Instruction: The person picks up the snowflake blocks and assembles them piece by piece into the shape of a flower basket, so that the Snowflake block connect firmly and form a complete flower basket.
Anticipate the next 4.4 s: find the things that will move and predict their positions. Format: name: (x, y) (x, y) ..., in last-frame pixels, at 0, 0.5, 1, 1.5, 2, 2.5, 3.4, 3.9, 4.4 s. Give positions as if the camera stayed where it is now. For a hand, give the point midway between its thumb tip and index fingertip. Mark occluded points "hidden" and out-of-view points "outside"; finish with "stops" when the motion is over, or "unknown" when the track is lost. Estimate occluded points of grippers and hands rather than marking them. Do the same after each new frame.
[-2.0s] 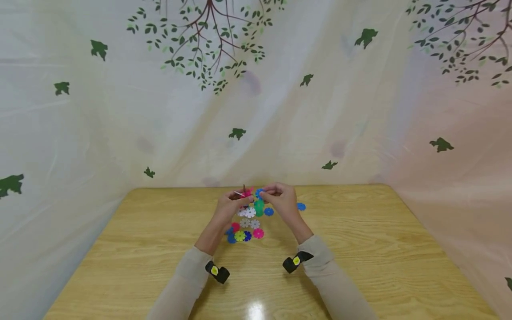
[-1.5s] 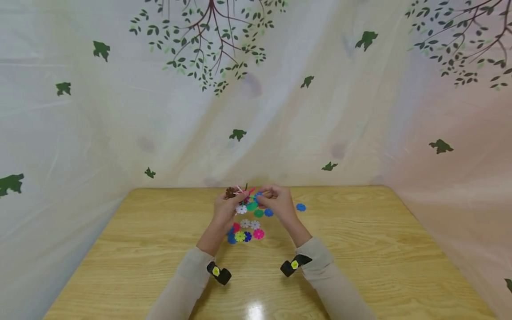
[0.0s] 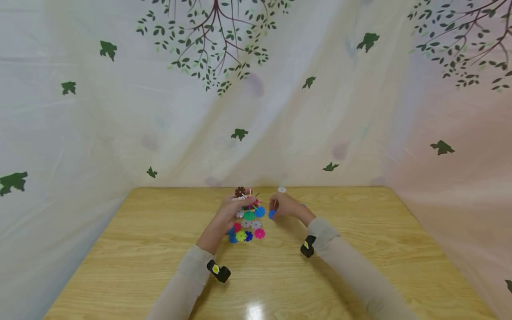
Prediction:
blue snowflake block: (272, 214) (270, 201) (266, 197) (263, 203) (264, 203) (263, 203) (257, 205) (259, 205) (262, 208)
right hand: (273, 214) (270, 198) (266, 194) (264, 198) (264, 199) (264, 199) (259, 198) (283, 191) (300, 203)

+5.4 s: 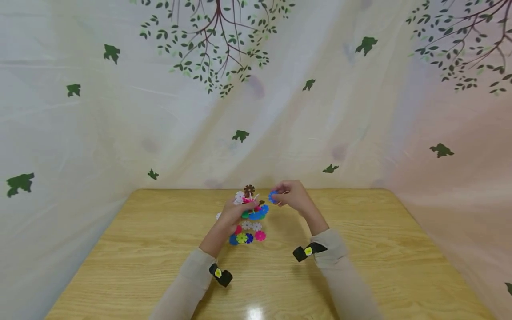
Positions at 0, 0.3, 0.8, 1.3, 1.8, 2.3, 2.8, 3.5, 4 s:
multicolored snowflake block basket assembly: (251, 204) (251, 204) (251, 203) (250, 203) (250, 203) (250, 200) (247, 198) stops
blue snowflake block: (254, 216) (255, 216) (255, 216) (253, 217) (253, 216) (253, 213) (247, 212) (242, 209) (243, 210)
blue snowflake block: (263, 211) (264, 211) (263, 210) (262, 210) (262, 211) (262, 207) (258, 206) (253, 202) (253, 204)
blue snowflake block: (274, 196) (270, 197) (267, 198) (265, 199) (264, 199) (264, 196) (259, 197) stops
left hand: (257, 200) (256, 199) (257, 199) (255, 200) (256, 199) (252, 193) (254, 195) (249, 191) (249, 194)
right hand: (272, 194) (270, 194) (267, 195) (265, 196) (265, 196) (264, 194) (262, 193) (265, 216) (262, 220)

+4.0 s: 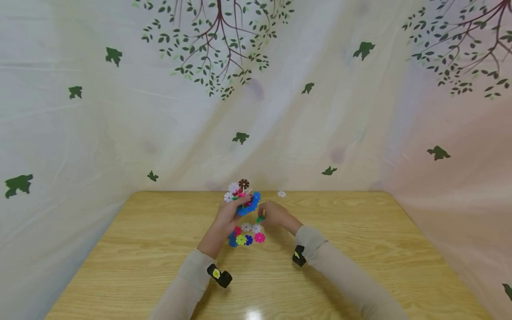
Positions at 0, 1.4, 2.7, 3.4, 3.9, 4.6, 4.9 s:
green snowflake block: (261, 220) (264, 186) (258, 192) (257, 191) (259, 190) (262, 190) (264, 191)
left hand: (249, 195) (253, 199) (252, 195) (248, 193) (249, 192) (254, 194) (249, 184)
right hand: (261, 222) (266, 183) (260, 190) (258, 189) (250, 207) (255, 210) (256, 210)

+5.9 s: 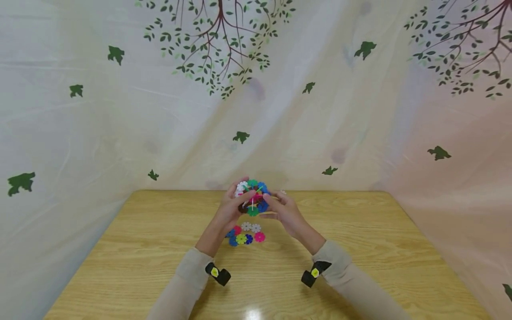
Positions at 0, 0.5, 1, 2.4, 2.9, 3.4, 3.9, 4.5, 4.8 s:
pink snowflake block: (259, 237) (259, 237) (259, 237) (271, 236) (271, 190) (265, 189) (262, 191) (263, 190) (266, 187)
right hand: (265, 193) (267, 202) (264, 234) (272, 233) (271, 188) (267, 187) (264, 188) (265, 189) (268, 185)

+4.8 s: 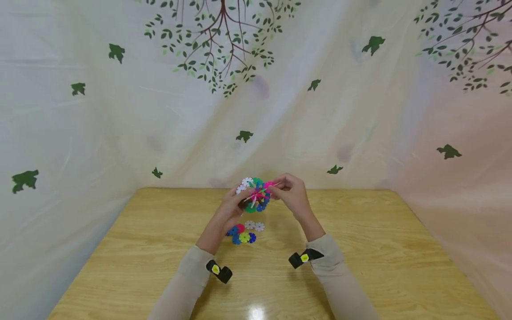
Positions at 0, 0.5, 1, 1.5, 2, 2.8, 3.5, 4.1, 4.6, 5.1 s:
pink snowflake block: (270, 187) (268, 188) (267, 191) (267, 191) (266, 190) (266, 191) (270, 196) stops
white snowflake block: (260, 227) (260, 227) (260, 227) (260, 227) (260, 227) (269, 227) (275, 185) (268, 185) stops
right hand: (271, 185) (270, 186) (271, 192) (269, 224) (261, 227) (272, 225) (277, 183) (270, 182) stops

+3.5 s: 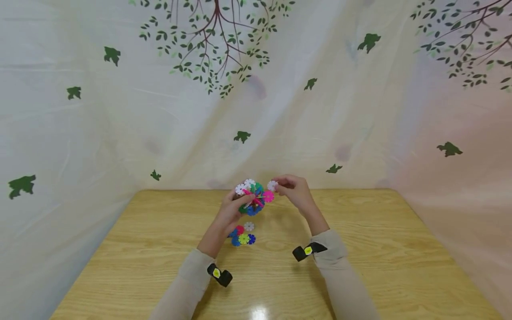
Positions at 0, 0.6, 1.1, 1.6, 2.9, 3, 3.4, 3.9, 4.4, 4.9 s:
multicolored snowflake block basket assembly: (252, 197) (252, 198) (252, 197) (253, 198) (247, 191) stops
white snowflake block: (273, 186) (266, 186) (263, 187) (264, 188) (263, 183) (263, 183) (262, 185) (259, 183) (261, 185) (261, 187)
right hand: (275, 183) (268, 182) (266, 183) (266, 185) (266, 181) (266, 181) (264, 183) (272, 184) (259, 226) (243, 241)

